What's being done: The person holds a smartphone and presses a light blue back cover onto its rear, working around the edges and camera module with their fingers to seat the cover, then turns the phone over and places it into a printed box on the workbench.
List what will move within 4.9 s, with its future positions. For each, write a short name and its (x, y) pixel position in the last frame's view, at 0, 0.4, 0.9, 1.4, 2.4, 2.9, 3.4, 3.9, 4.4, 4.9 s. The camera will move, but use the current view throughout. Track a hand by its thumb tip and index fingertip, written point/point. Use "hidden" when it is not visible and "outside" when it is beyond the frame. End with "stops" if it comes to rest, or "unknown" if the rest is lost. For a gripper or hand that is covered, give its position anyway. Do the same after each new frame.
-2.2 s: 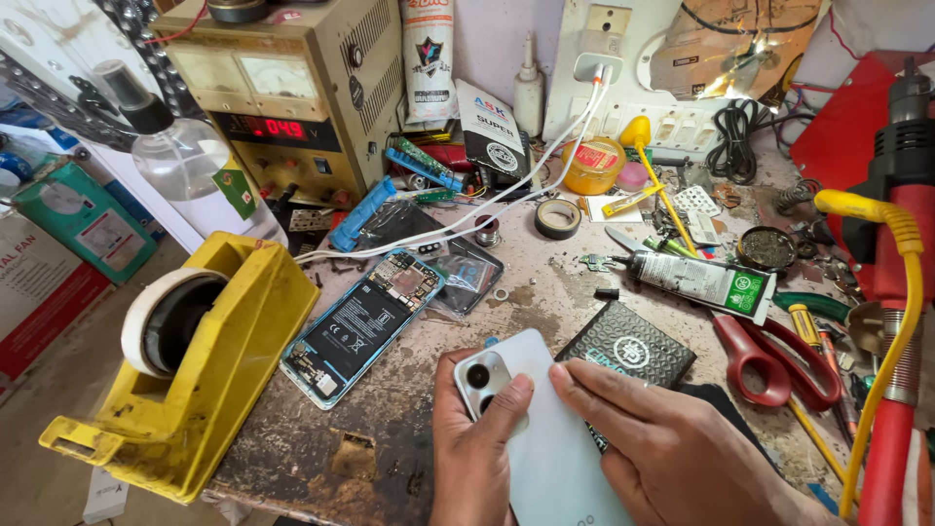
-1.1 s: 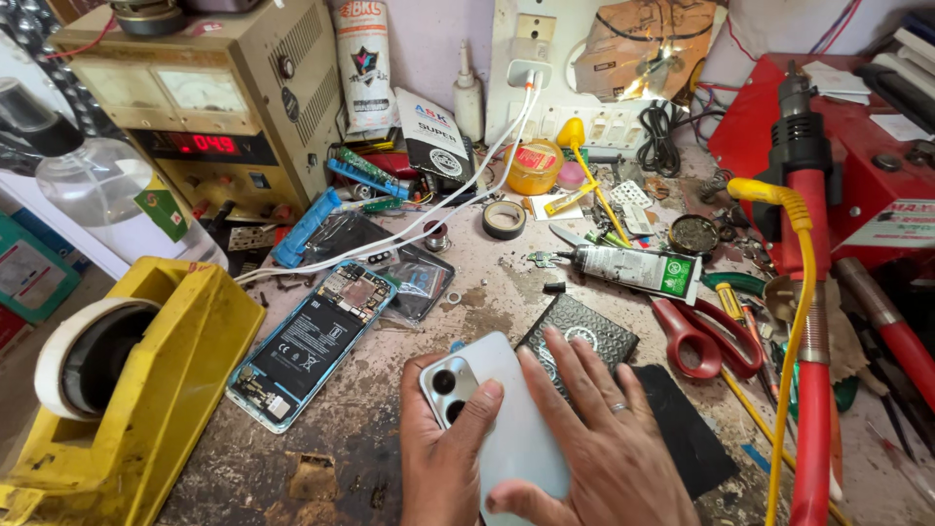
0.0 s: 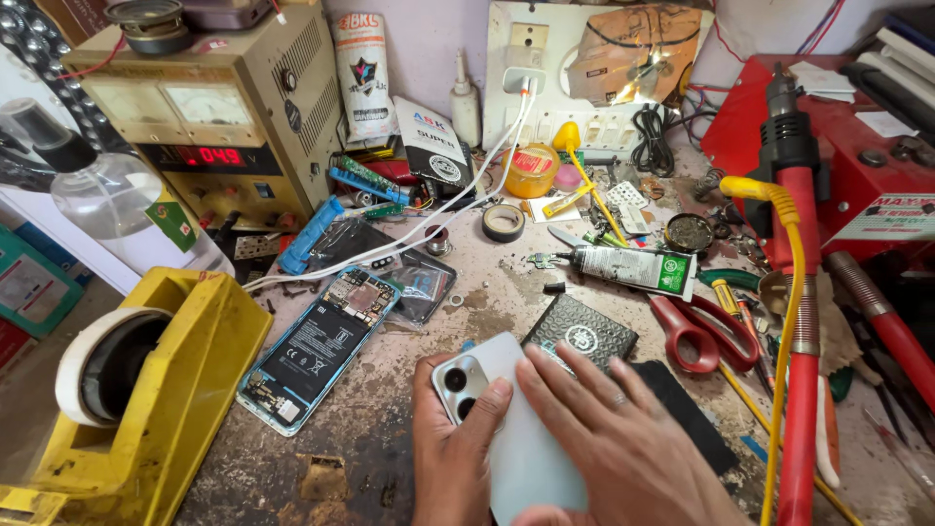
light blue smartphone: (514, 441) (514, 440) (517, 443) (511, 439) (491, 448) (494, 454) (499, 455) (507, 445) stops
left hand: (501, 383)/(473, 365) (502, 383)/(474, 364) (499, 383)/(470, 367) (482, 379)/(455, 361) (493, 410)/(469, 370) (512, 426)/(488, 375) (525, 430)/(506, 374) (535, 423)/(521, 384) (541, 422)/(523, 375) (535, 416)/(524, 379)
right hand: (522, 506)/(534, 367) (543, 468)/(532, 359) (621, 479)/(601, 418) (647, 509)/(622, 462) (605, 514)/(602, 492) unknown

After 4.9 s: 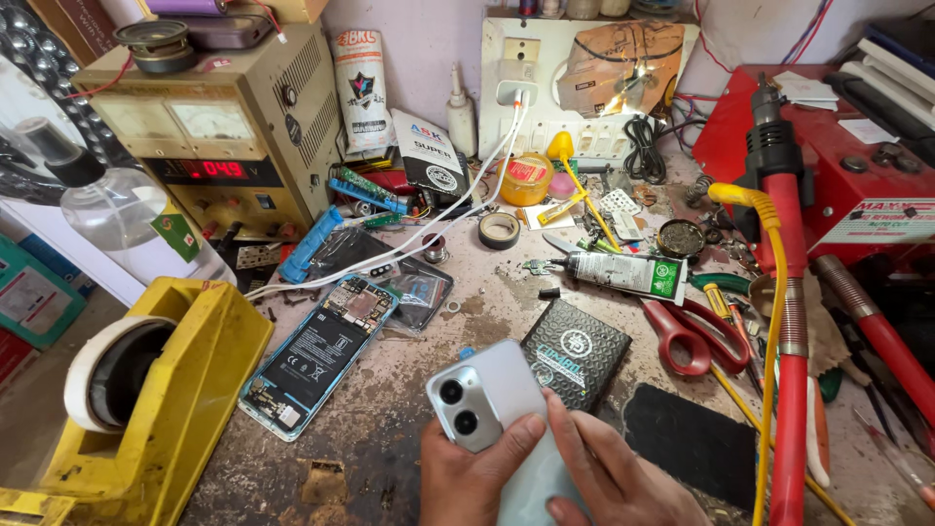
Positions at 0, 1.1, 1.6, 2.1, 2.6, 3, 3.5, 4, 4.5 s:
light blue smartphone: (511, 450) (518, 453) (518, 460) (503, 451) (510, 459) (513, 463) (511, 461) (498, 448) (485, 445)
left hand: (532, 420)/(521, 384) (540, 428)/(526, 397) (540, 433)/(528, 391) (522, 416)/(506, 372) (534, 431)/(522, 402) (540, 435)/(526, 396) (538, 436)/(528, 402) (509, 407)/(493, 371) (484, 402)/(464, 367)
right hand: (562, 501)/(566, 421) (561, 422)/(558, 416) outside/(607, 519) (633, 525)/(618, 513) (548, 399)/(557, 405) (577, 478)/(581, 476) (578, 467)/(572, 466) outside/(634, 524) (601, 509)/(574, 499)

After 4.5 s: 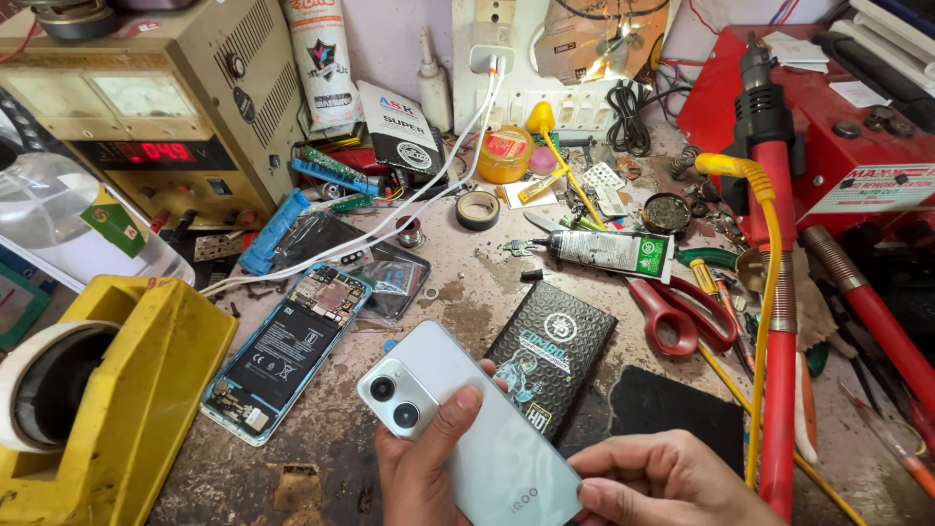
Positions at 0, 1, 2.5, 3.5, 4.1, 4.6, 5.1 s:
light blue smartphone: (470, 432) (460, 425) (472, 416) (479, 417) (487, 383) (479, 406) (477, 406)
black printed box: (546, 355) (546, 355) (546, 355) (546, 355) (519, 350) (501, 346) (482, 345)
left hand: (468, 391)/(447, 354) (452, 459)/(486, 351) (484, 436)/(498, 361) (391, 423)/(506, 364) (413, 386)/(523, 340) (404, 423)/(506, 359) (407, 434)/(502, 358)
right hand: (589, 490)/(562, 481) (574, 461)/(573, 425) (629, 473)/(571, 427) (373, 519)/(320, 479) (419, 466)/(441, 386) (570, 459)/(565, 415) (565, 517)/(570, 499)

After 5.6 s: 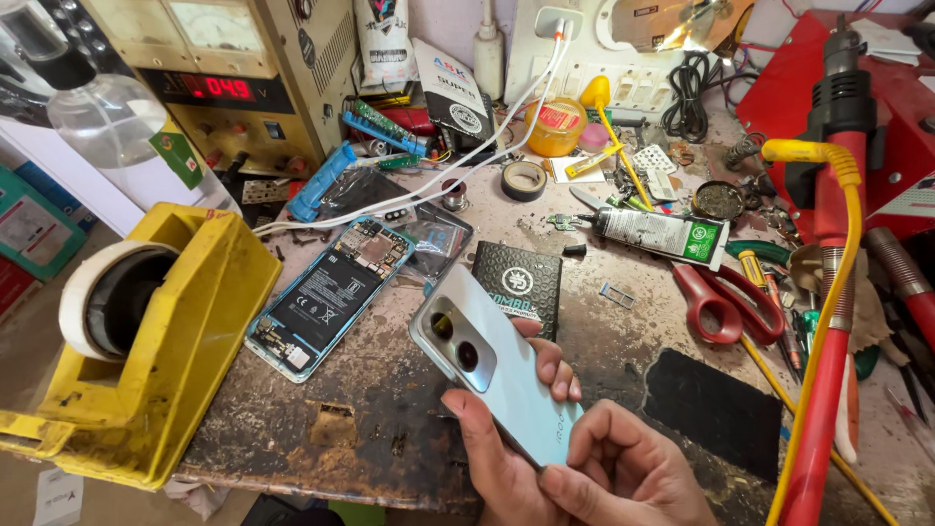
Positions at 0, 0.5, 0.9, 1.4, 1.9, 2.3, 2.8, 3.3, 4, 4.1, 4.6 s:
light blue smartphone: (501, 373) (498, 377) (496, 378) (486, 382) (495, 372) (495, 369) (509, 373) (513, 373) (516, 363) (527, 389) (539, 383)
left hand: (435, 396)/(529, 331) (440, 395)/(521, 329) (433, 390)/(520, 332) (414, 391)/(510, 332) (406, 399)/(505, 334) (400, 414)/(476, 339) (427, 377)/(548, 339) (428, 377)/(544, 340) (429, 394)/(463, 290) (460, 363)/(505, 309) (552, 413)/(581, 373)
right hand: (564, 476)/(582, 462) (574, 486)/(583, 446) (570, 497)/(580, 444) (565, 509)/(545, 474) (483, 470)/(490, 418) (480, 475)/(498, 353) (547, 493)/(532, 449) (536, 485)/(518, 433) (451, 463)/(455, 307) (458, 401)/(456, 254) (513, 376)/(491, 269)

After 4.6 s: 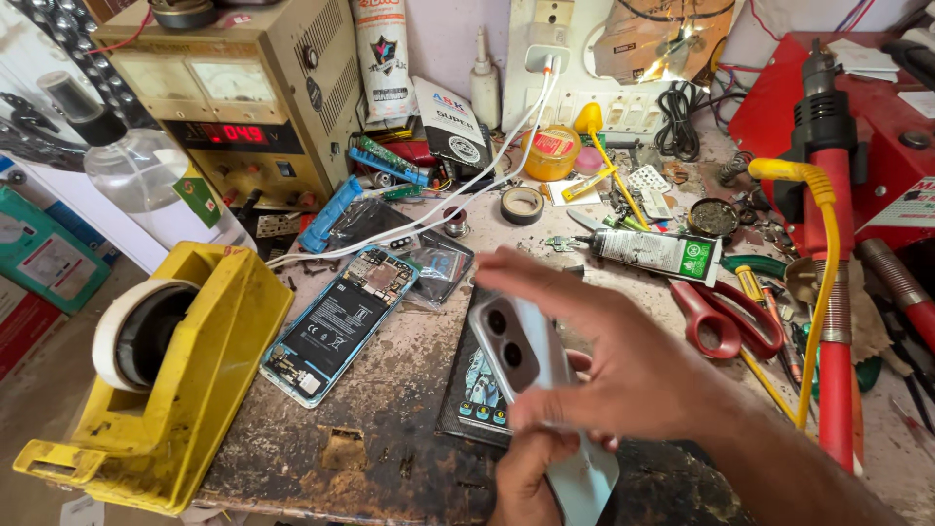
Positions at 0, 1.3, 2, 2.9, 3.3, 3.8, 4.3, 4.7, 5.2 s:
light blue smartphone: (546, 402) (572, 404) (588, 391) (599, 400) (583, 396) (571, 387) (549, 396) (547, 397) (558, 398)
left hand: (560, 433)/(588, 391) (592, 478)/(611, 385) (650, 494)/(601, 360) (534, 323)/(530, 288) (523, 331)/(509, 296) (527, 366)/(494, 288) (484, 314)/(492, 312) (513, 299)/(493, 317) (572, 296)/(547, 281)
right hand: (516, 397)/(491, 292) (533, 311)/(516, 306) (582, 320)/(543, 282) (572, 324)/(532, 284) (560, 329)/(529, 283) (549, 316)/(530, 275) (536, 337)/(532, 290) (534, 344)/(532, 290) (530, 351)/(549, 254)

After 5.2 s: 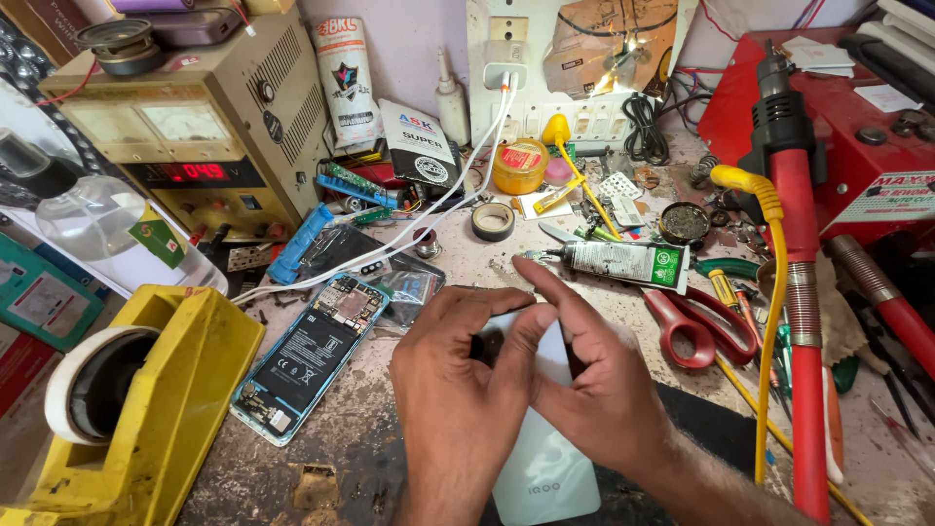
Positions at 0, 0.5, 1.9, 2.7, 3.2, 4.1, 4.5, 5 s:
light blue smartphone: (535, 418) (516, 381) (523, 381) (520, 390) (513, 391) (452, 379) (453, 376) (457, 372)
left hand: (542, 313)/(517, 299) (428, 288)/(454, 284) (463, 279)/(464, 280) (440, 270)/(457, 305) (446, 277)/(449, 310) (380, 248)/(398, 284) (375, 253)/(395, 286) (370, 253)/(391, 298)
right hand: (505, 371)/(520, 270) (523, 413)/(472, 363) (537, 337)/(476, 381) (529, 355)/(477, 382) (539, 378)/(470, 371) (547, 427)/(467, 352) (524, 405)/(465, 351) (514, 376)/(460, 359)

